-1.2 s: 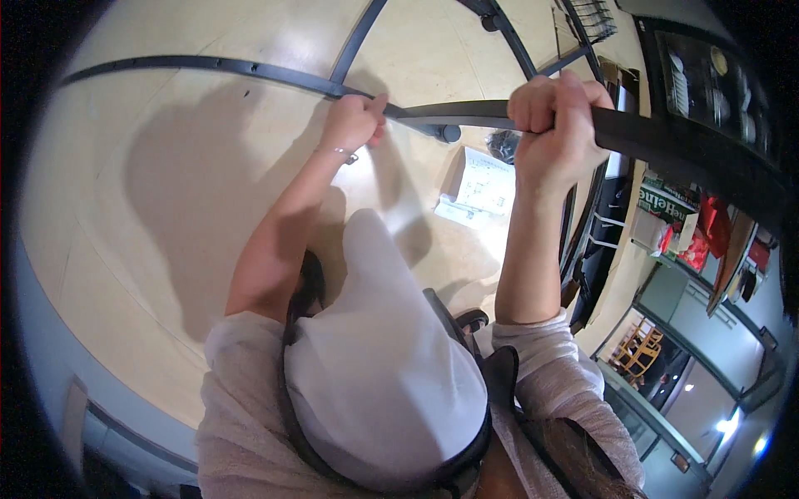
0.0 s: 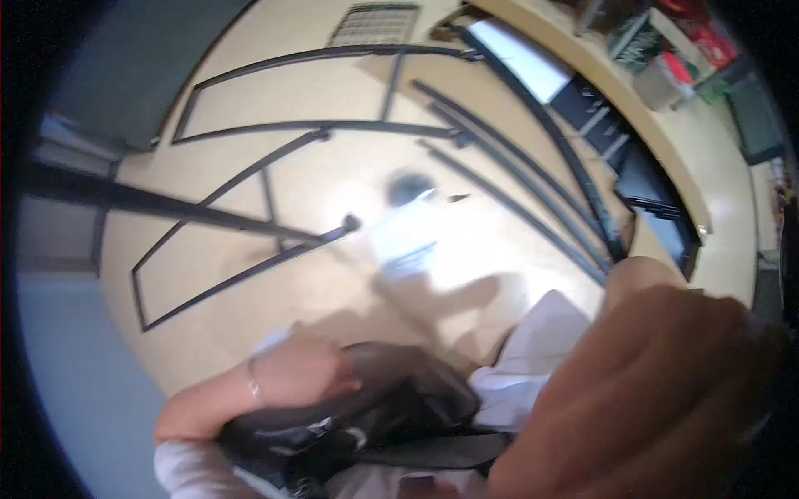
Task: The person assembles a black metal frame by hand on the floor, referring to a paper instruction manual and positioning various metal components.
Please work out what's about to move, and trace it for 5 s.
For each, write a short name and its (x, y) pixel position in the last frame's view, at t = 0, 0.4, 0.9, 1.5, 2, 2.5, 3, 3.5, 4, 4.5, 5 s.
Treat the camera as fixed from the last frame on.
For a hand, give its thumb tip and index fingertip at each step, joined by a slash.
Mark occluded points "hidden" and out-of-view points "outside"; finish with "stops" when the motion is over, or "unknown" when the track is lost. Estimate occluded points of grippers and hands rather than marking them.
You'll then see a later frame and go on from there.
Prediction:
long black metal bar with holes: (552, 127) (552, 127) (552, 127) (552, 127) (552, 127) (552, 127) (552, 127) (552, 127) (552, 127) (598, 121) (550, 124)
left hand: (351, 385)/(332, 377) (357, 358)/(348, 350) (362, 317)/(361, 308) (326, 338)/(327, 322) (318, 349)/(319, 313) (327, 352)/(320, 312) (329, 348)/(323, 318) (330, 348)/(322, 330) (385, 299)/(380, 292) (481, 189)/(476, 176) (482, 132)/(475, 121)

